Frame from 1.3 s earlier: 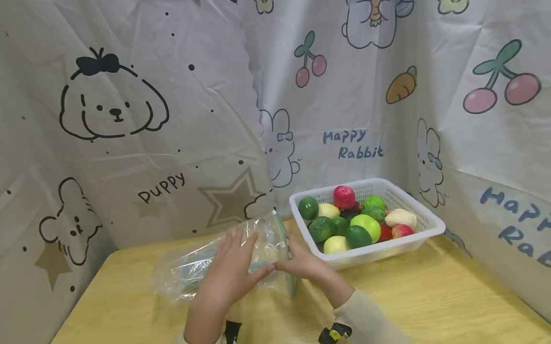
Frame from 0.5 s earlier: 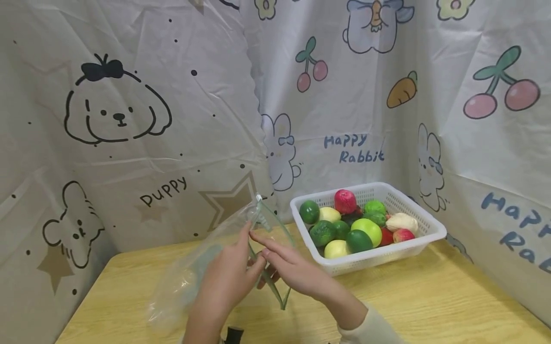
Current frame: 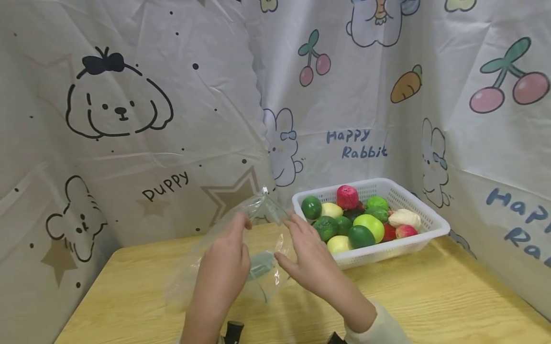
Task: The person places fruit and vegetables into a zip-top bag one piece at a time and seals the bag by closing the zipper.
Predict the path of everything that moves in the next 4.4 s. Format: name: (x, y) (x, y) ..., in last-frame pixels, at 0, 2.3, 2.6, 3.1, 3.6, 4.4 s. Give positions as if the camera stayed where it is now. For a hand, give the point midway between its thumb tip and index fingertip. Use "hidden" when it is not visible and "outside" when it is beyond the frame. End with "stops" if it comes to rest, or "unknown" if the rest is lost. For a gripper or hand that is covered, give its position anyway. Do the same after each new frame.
clear zip-top bag: (245, 250) (254, 232) (261, 231) stops
dark green lime: (361, 237) (355, 233) (355, 224) (319, 203) (300, 227) (248, 273)
left hand: (242, 234) (239, 226) (245, 226) (250, 226) (246, 223) (243, 220)
right hand: (272, 234) (344, 230) (341, 219) (315, 202) (291, 225) (291, 220)

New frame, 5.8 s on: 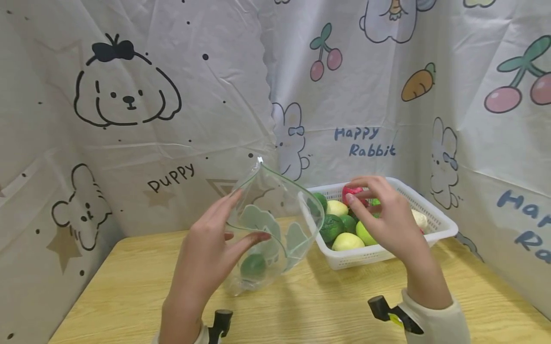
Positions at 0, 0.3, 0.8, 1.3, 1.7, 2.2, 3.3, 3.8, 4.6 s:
light green pear: (366, 232) (366, 232) (368, 229) (364, 228) (364, 228) (365, 227) (362, 208) (358, 182) (305, 210)
right hand: (340, 193) (352, 193) (354, 219) (350, 224) (350, 224) (353, 223) (348, 202) (347, 181) (301, 210)

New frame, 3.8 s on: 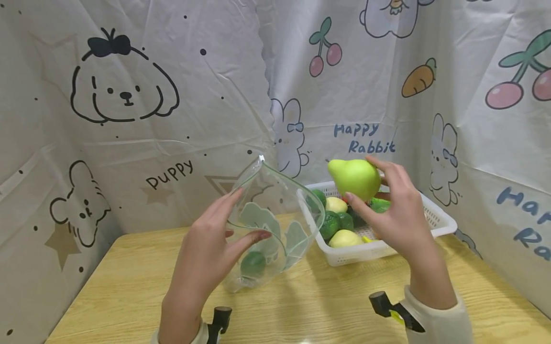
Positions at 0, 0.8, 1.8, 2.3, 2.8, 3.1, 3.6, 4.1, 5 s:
light green pear: (356, 179) (303, 207) (302, 209) (301, 210) (264, 253) stops
right hand: (346, 178) (299, 207) (297, 208) (296, 208) (298, 207) (299, 207) (299, 208) (302, 204) (323, 198)

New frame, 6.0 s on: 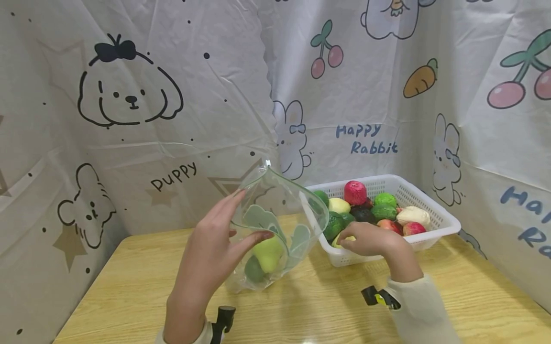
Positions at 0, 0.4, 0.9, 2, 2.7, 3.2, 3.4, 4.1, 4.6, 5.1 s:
pale yellow lemon: (343, 241) (338, 240) (340, 238) (338, 239) (338, 238) (342, 229) (338, 209) (336, 187) (322, 199) (310, 208)
right hand: (331, 244) (328, 244) (327, 238) (325, 234) (328, 236) (331, 220) (333, 198) (334, 180) (317, 196) (303, 206)

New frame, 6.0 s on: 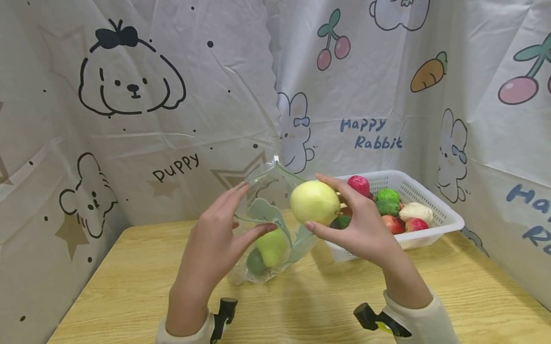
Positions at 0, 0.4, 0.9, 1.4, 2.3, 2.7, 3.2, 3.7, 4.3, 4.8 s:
clear zip-top bag: (274, 220) (279, 239) (276, 237) (279, 226) (270, 222) stops
pale yellow lemon: (314, 204) (275, 262) stops
left hand: (258, 204) (261, 205) (256, 201) (261, 246) (248, 203) (250, 202) (252, 204) stops
right hand: (305, 200) (313, 201) (302, 225) (314, 216) (321, 193) (341, 185) (356, 186) (383, 203) (392, 216) (391, 212)

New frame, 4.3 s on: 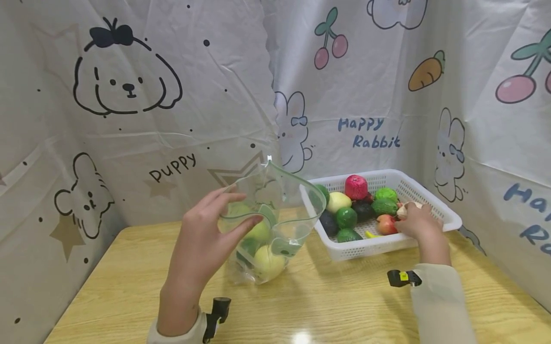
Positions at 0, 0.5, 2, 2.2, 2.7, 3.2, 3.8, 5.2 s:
small red apple: (411, 223) (406, 217) (324, 199) (321, 201) (319, 202) (286, 243) stops
right hand: (390, 215) (389, 211) (306, 198) (303, 200) (301, 201) (300, 201) (305, 198) (370, 179)

